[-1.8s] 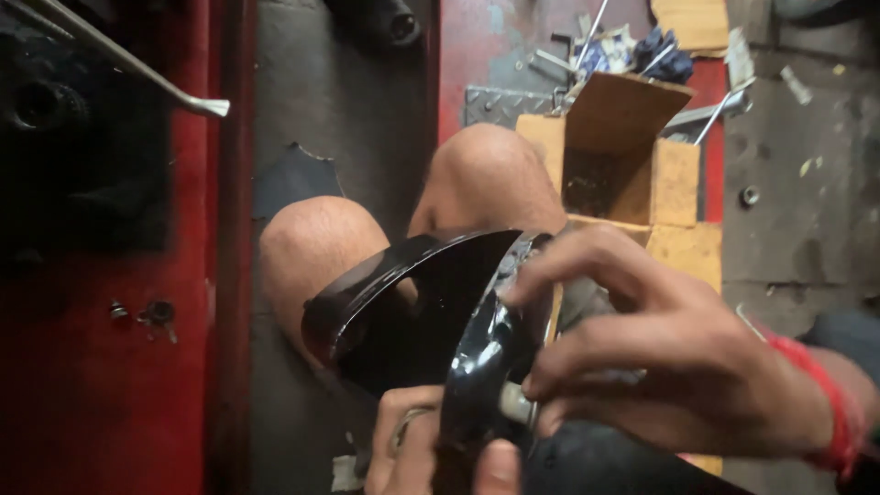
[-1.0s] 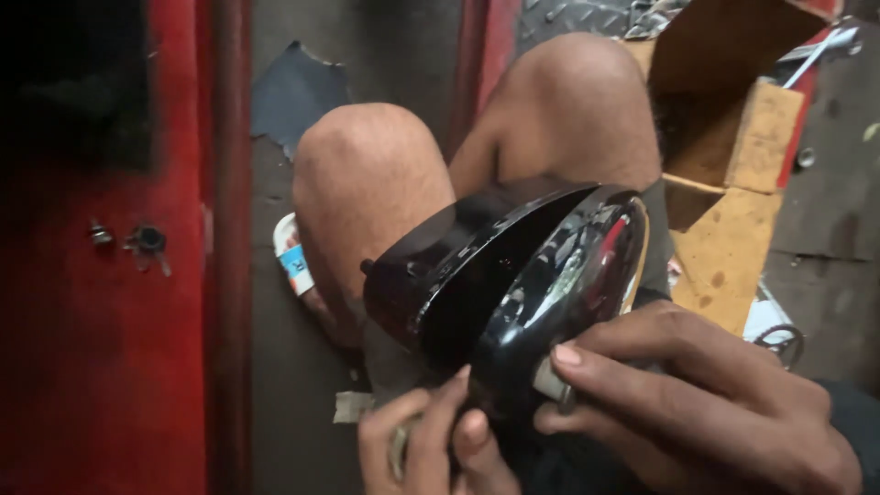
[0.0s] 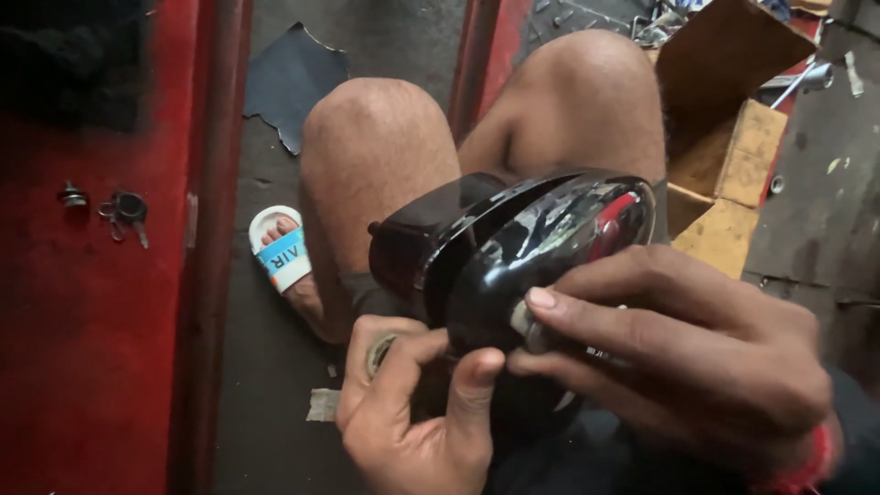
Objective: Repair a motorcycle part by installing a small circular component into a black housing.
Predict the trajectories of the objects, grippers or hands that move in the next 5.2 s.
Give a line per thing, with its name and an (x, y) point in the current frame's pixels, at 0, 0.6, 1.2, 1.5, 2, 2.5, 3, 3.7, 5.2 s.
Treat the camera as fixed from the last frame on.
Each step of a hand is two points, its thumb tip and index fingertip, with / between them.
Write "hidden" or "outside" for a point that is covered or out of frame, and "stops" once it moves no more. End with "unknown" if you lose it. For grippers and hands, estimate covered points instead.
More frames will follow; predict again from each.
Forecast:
glossy black hinged metal box: (502, 261) (467, 279) (444, 288) (454, 281) (471, 285) (479, 293) (565, 280) (599, 261) (545, 289)
small metal lock cylinder: (529, 322) (518, 336) (514, 327) (516, 331) (526, 341) (591, 342) (687, 377) (717, 388) (709, 406)
metal hex ring nut: (380, 353) (383, 370) (391, 374) (394, 379) (401, 381) (442, 408) (479, 382) (528, 379) hidden
left hand: (506, 346)/(462, 336) (501, 360)/(466, 344) (496, 359)/(471, 340) (501, 363)/(474, 347) (516, 362)/(480, 342) (566, 419)/(519, 374) (609, 429)/(555, 405) (550, 369)/(516, 336) (672, 413)/(682, 364)
right hand: (534, 365)/(540, 294) (533, 369)/(520, 296) (520, 342)/(523, 301) (531, 342)/(531, 304) (544, 343)/(526, 301) (614, 343)/(582, 312) (703, 361)/(648, 308) (793, 428)/(733, 362) (784, 381)/(760, 367)

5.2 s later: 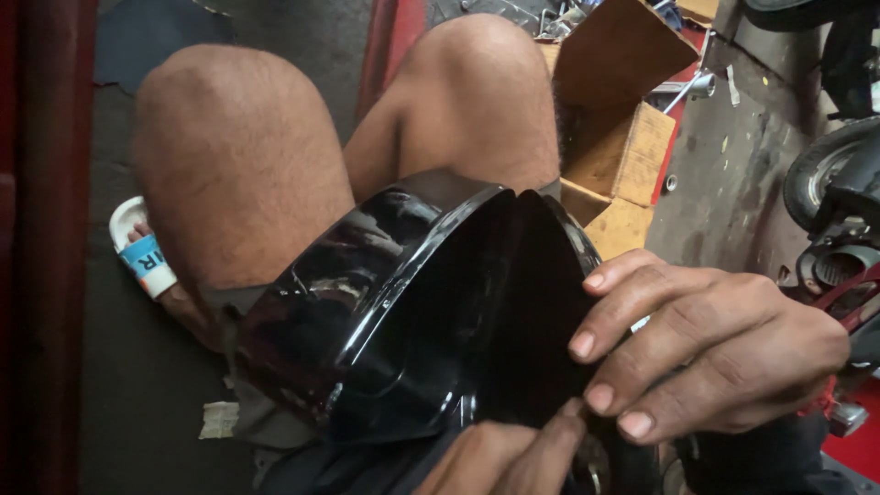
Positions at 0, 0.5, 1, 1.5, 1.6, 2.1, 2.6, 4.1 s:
glossy black hinged metal box: (426, 323) (428, 322) (441, 329) (442, 335) (443, 334) (453, 335) (453, 322) (484, 340)
small metal lock cylinder: (588, 470) (603, 472) hidden hidden hidden (631, 440) (621, 446) (615, 471)
metal hex ring nut: hidden (489, 438) (510, 449) hidden hidden hidden (564, 474) outside
left hand: (560, 457)/(569, 407) (583, 491)/(615, 417) (603, 465)/(609, 424) (597, 418)/(592, 419) (596, 422)/(585, 423) (578, 419)/(556, 426) (567, 488)/(552, 448) outside/(487, 480)
right hand: (663, 440)/(641, 424) (677, 447)/(660, 435) (706, 441)/(691, 450) (734, 444)/(735, 450) (738, 446)/(743, 448) (717, 447)/(719, 446) (702, 424)/(692, 433) (690, 465)/(657, 429)

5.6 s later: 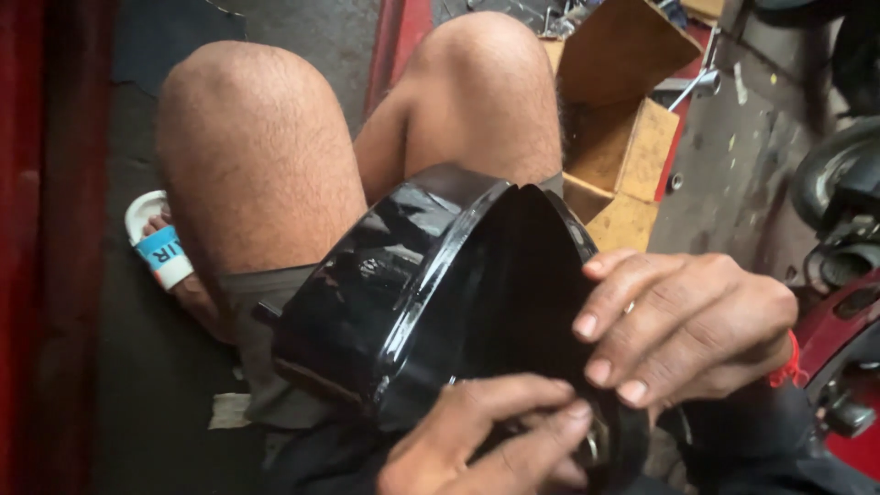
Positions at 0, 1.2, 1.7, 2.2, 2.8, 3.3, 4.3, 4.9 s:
glossy black hinged metal box: (447, 309) (440, 323) (442, 320) (434, 319) (424, 320) (429, 322) (442, 321) (439, 314)
left hand: (580, 449)/(584, 410) (582, 428)/(586, 409) (589, 439)/(588, 413) (571, 427)/(566, 420) (564, 436)/(569, 420) (577, 437)/(589, 421) (605, 419)/(621, 414) (594, 389)/(599, 399)
right hand: (653, 405)/(633, 387) (680, 418)/(675, 419) (680, 418)/(680, 407) (687, 433)/(680, 417) (689, 429)/(675, 421) (683, 427)/(673, 422) (779, 377)/(726, 435) (713, 412)/(726, 442)

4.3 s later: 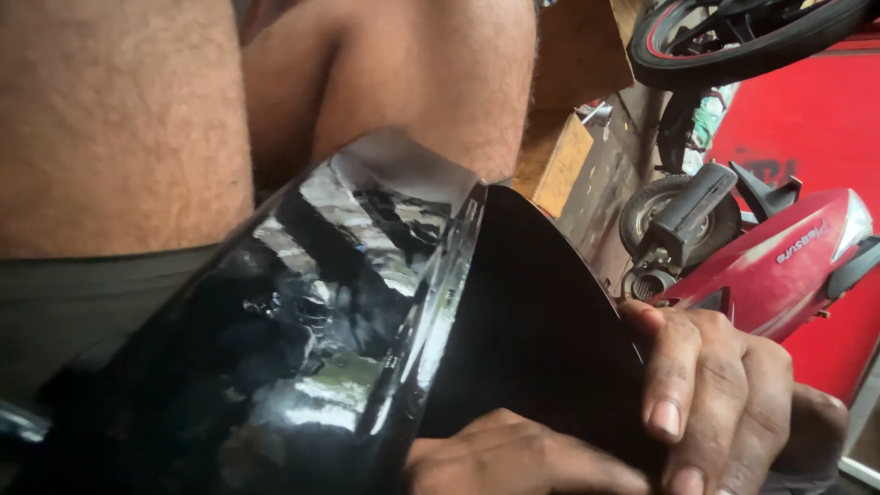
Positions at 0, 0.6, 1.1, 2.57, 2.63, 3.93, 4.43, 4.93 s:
glossy black hinged metal box: (371, 337) (369, 327) (365, 330) (372, 325) (371, 326) (329, 379) (469, 293) (472, 285)
small metal lock cylinder: hidden hidden hidden hidden hidden (509, 249) (547, 169) (542, 135)
metal hex ring nut: hidden hidden hidden hidden hidden (506, 250) (543, 169) (538, 135)
left hand: outside/(626, 487) (617, 466)/(612, 473) (604, 467)/(602, 474) (610, 476)/outside (604, 481)/outside unknown
right hand: (799, 446)/outside (711, 476)/outside (705, 457)/outside (700, 433)/(722, 464) (708, 444)/(721, 493) (528, 227)/(532, 220) (567, 229)/(571, 166) (537, 180)/(576, 137)

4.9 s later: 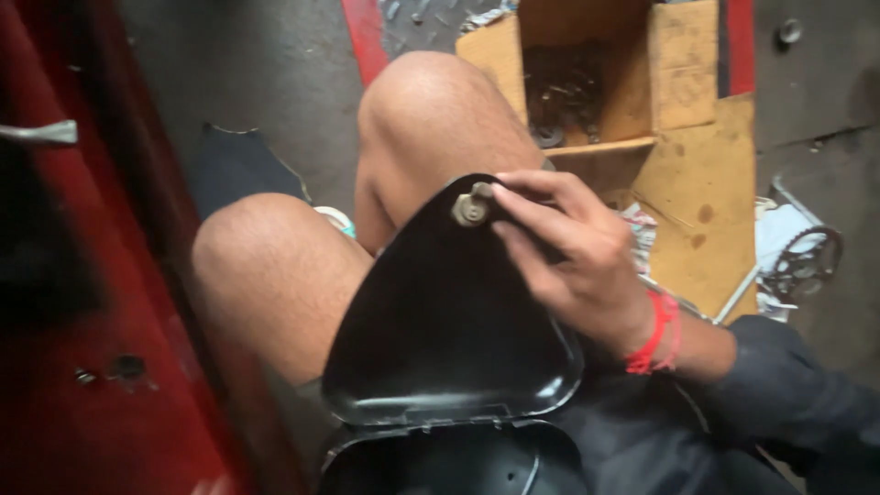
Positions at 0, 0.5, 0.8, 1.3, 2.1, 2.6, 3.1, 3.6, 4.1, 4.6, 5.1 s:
glossy black hinged metal box: (454, 357) (496, 344) (487, 336) (457, 344) (436, 370) stops
small metal lock cylinder: (473, 209) (488, 193) (487, 190) (454, 197) (441, 203) stops
metal hex ring nut: (469, 212) (486, 197) (485, 193) (447, 202) (438, 209) stops
right hand: (500, 234)/(499, 192) (499, 251)/(512, 189) (494, 247)/(507, 189) (495, 226)/(488, 180) (443, 256)/(455, 212) (431, 231)/(439, 192) (428, 236)/(442, 187) (421, 261)/(446, 190) (439, 275)/(451, 199) (434, 278)/(447, 184) (437, 287)/(459, 191)

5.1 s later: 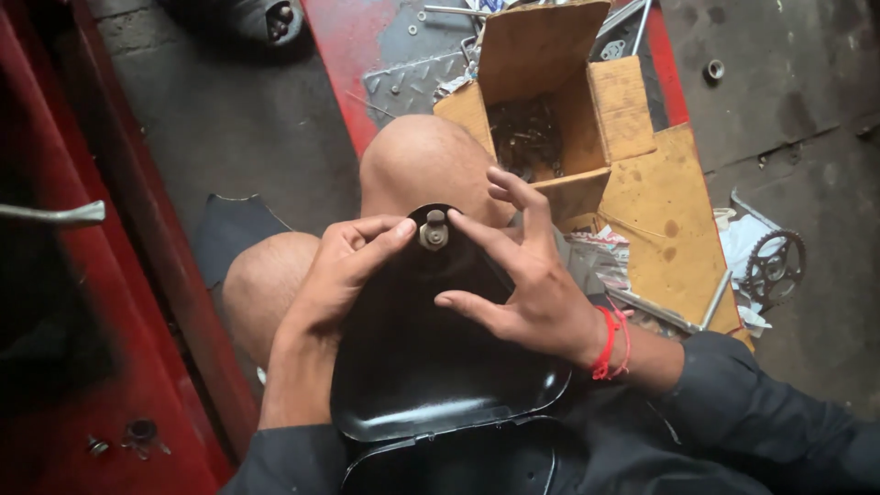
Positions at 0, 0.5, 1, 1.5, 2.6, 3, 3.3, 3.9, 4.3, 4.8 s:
right hand: (442, 302)/(453, 217) (445, 307)/(452, 226) (443, 309)/(449, 224) (442, 308)/(450, 226) (445, 306)/(455, 247) (443, 332)/(473, 295) (443, 293)/(451, 225) (436, 301)/(444, 217) (443, 302)/(460, 252) (444, 300)/(466, 257)

